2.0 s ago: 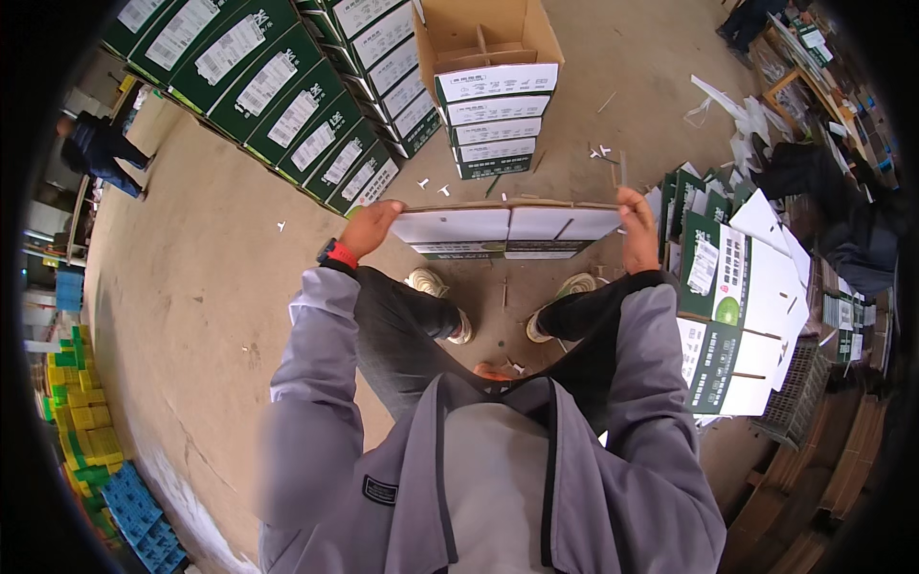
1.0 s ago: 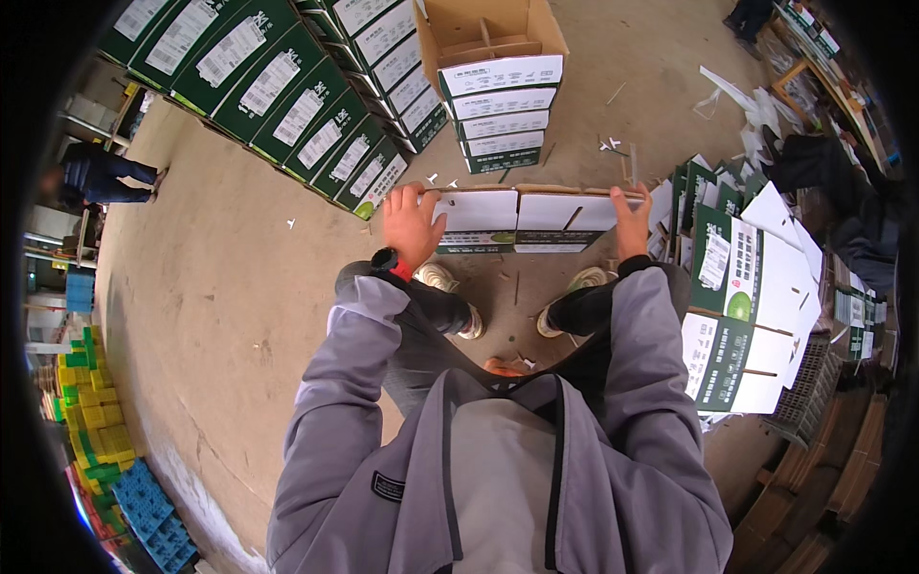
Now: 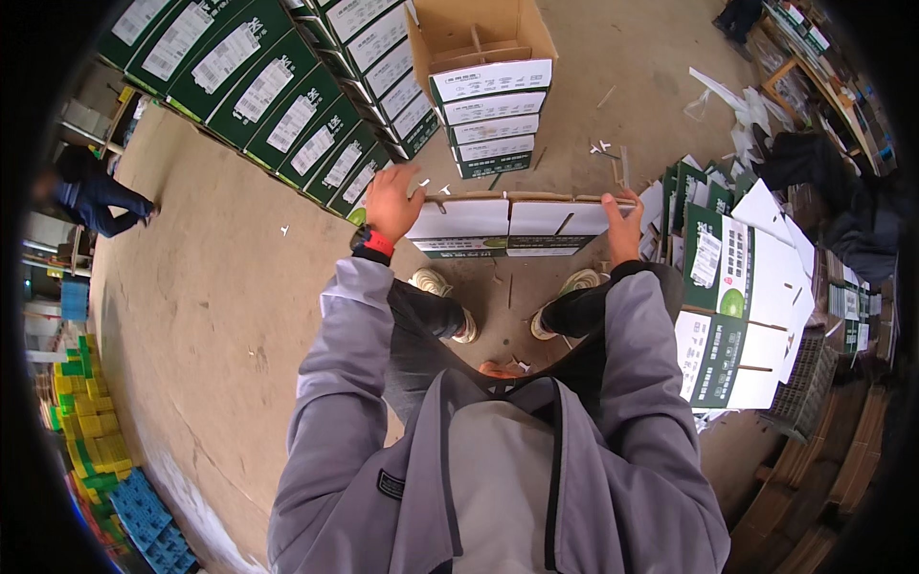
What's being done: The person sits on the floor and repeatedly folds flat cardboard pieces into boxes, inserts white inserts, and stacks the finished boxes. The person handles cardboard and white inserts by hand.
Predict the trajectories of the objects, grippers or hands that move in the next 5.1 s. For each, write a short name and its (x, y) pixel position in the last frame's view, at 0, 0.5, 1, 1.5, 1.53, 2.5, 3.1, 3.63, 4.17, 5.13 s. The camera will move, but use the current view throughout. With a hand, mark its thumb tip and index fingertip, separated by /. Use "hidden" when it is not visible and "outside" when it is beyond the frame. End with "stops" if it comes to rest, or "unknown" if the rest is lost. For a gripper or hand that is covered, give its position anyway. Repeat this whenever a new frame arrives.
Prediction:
green and white cardboard box: (510, 224) (505, 230) (508, 230) (525, 215) (531, 214) (547, 224) (532, 239) (525, 249) (519, 237) (530, 220)
left hand: (421, 185)/(415, 163) (437, 215)/(435, 213) (437, 218)/(432, 214) (453, 197)/(440, 200) (455, 197)/(443, 205) (527, 235)/(512, 231) (511, 235)/(485, 210) (518, 261)/(524, 228) (468, 187)/(458, 186) (477, 256)/(497, 221)
right hand: (605, 195)/(625, 191) (601, 198)/(625, 189) (603, 202)/(625, 188) (605, 181)/(617, 147) (599, 181)/(609, 146) (556, 255)/(575, 251) (551, 246)/(589, 222) (543, 281)/(548, 251) (565, 301)/(571, 279) (568, 259)/(552, 227)

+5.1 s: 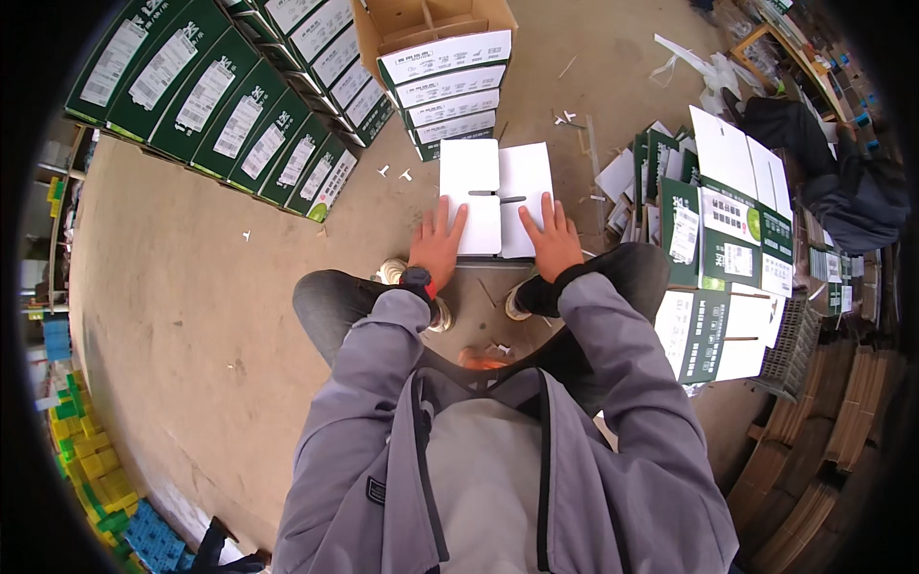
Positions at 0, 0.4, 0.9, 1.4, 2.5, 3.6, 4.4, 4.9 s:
green and white cardboard box: (495, 201) (490, 197) (482, 207) (489, 207) (488, 223) (484, 242) (500, 209) (606, 120)
left hand: (444, 244)/(461, 206) (461, 223)/(440, 196) (458, 215)/(425, 185) (480, 219)/(454, 188) (395, 226)/(426, 226) (433, 249)/(420, 223) (443, 233)/(436, 240) (429, 96)/(405, 55)
right hand: (539, 239)/(520, 207) (519, 199)/(549, 179) (506, 208)/(529, 192) (505, 206)/(516, 188) (552, 234)/(538, 236) (489, 251)/(490, 256) (515, 281)/(524, 266) (689, 181)/(701, 170)

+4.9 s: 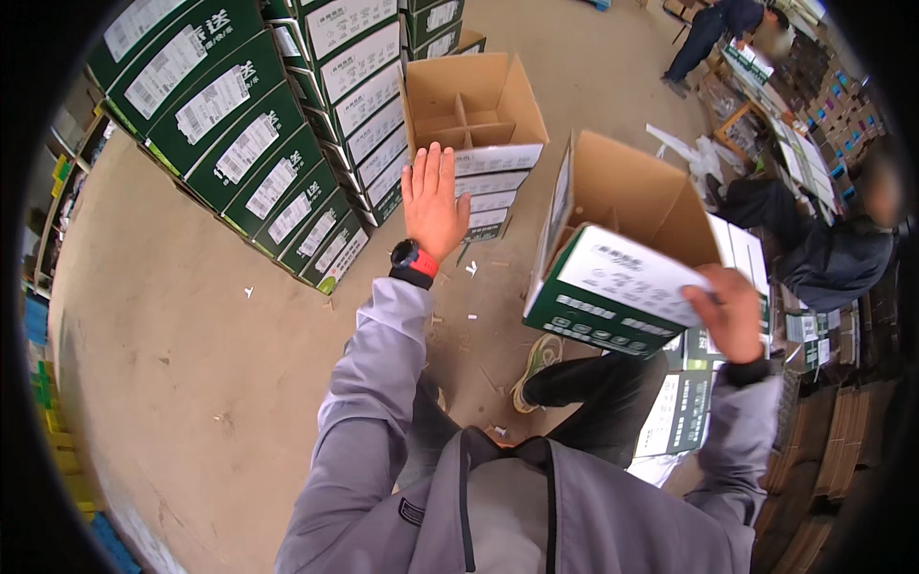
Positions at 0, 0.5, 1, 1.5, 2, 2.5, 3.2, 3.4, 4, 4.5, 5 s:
green and white cardboard box: (629, 247) (505, 55) (466, 68) (473, 87) stops
green and white cardboard box: (740, 273) (740, 273) (740, 273) (740, 273) (718, 283) (734, 295) (719, 295) (719, 295) (717, 296) (701, 296) (703, 288)
left hand: (466, 197)/(452, 155) (457, 200)/(451, 168) (455, 187)/(445, 155) (431, 203)/(426, 167) (426, 283)/(429, 262) (468, 306)/(473, 292) (447, 325)/(451, 318) (453, 331)/(457, 323) (453, 344)/(454, 336) (452, 348)/(452, 340) (452, 355)/(451, 345)
right hand: (687, 291)/(696, 281) outside (520, 56)/(529, 41) (611, 244)/(629, 215) (682, 323)/(701, 315) (754, 343)/(759, 339) (686, 348)/(690, 349) (690, 350)/(694, 350) (682, 353)/(687, 355) (642, 386)/(642, 391) (637, 312)/(670, 286)

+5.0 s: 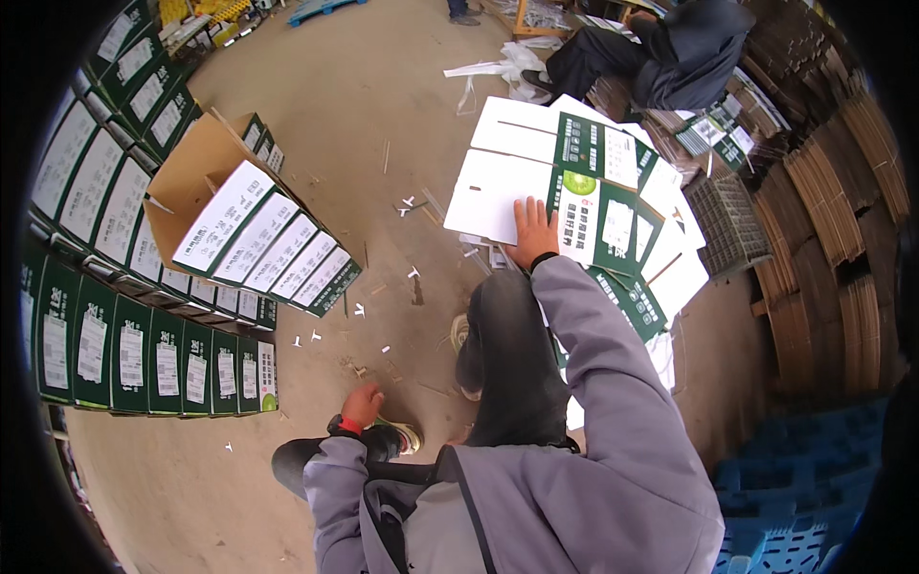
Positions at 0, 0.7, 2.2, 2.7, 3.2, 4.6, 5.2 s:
green and white cardboard box: (553, 179) (494, 143) (383, 346) (387, 352) (383, 349) (376, 351) (366, 357)
left hand: (381, 395)/(378, 387) (302, 345)/(290, 322) (356, 391)/(344, 385) (380, 396)/(365, 399) (389, 400)/(366, 399) (378, 404)/(356, 395) (328, 372)/(304, 356)
right hand: (507, 246)/(520, 201) (655, 138)/(645, 114) (399, 292)/(400, 278) (412, 295)/(401, 284) (409, 288)/(399, 279) (408, 283)/(400, 267) (437, 295)/(429, 275)

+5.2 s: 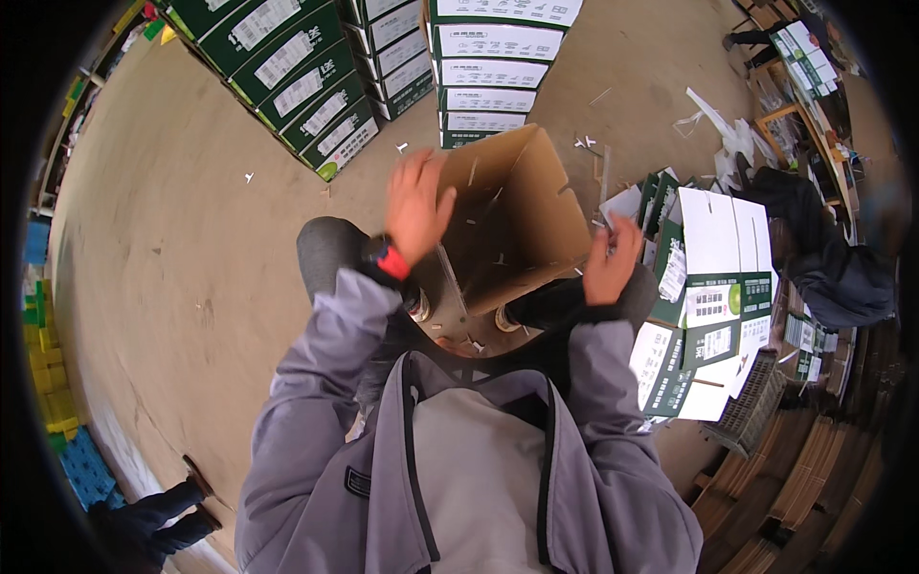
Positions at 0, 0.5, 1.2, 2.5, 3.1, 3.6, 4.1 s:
green and white cardboard box: (505, 218) (512, 206) (490, 215) (480, 228) (476, 214) (489, 218) (490, 209)
left hand: (451, 196)/(448, 163) (420, 216)/(410, 217) (430, 180)/(434, 163) (481, 238)/(466, 220) (438, 155)/(428, 157) (439, 243)/(430, 209) (442, 251)/(466, 213)
right hand: (597, 234)/(607, 214) (588, 233)/(586, 212) (554, 223)/(563, 201) (480, 243)/(508, 219) (538, 267)/(542, 245) (548, 262)/(553, 211) (533, 261)/(519, 225)

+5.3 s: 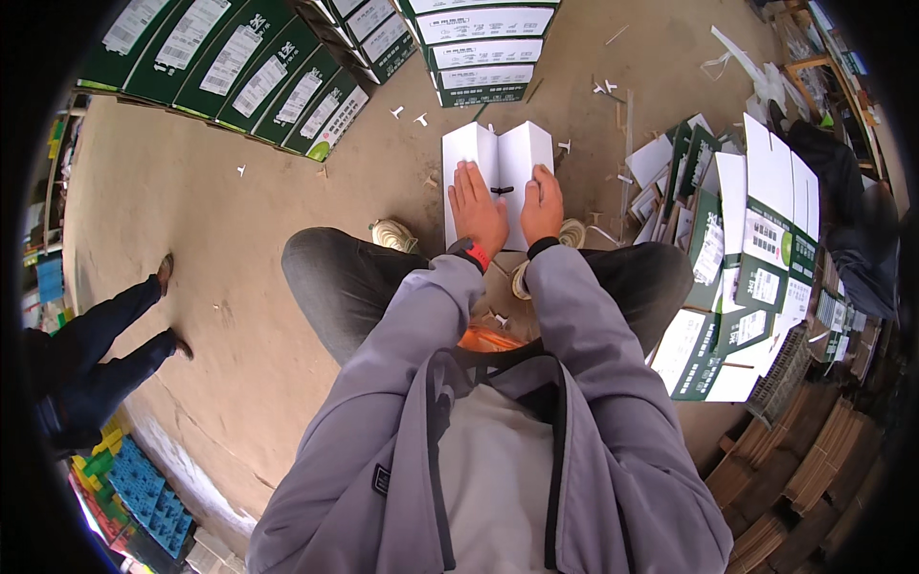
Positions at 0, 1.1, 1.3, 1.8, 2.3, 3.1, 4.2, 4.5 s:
green and white cardboard box: (498, 188) (491, 185) (496, 189) (503, 207) (504, 187) hidden hidden hidden
left hand: (498, 198)/(469, 163) (423, 197)/(429, 198) (440, 221)/(433, 212) (442, 233)/(435, 216) (447, 217)/(441, 216) outside outside (396, 56)/(381, 13)
right hand: (528, 184)/(536, 165) (547, 216)/(542, 220) (519, 199)/(523, 182) (508, 212)/(507, 210) (522, 258)/(533, 239) unknown

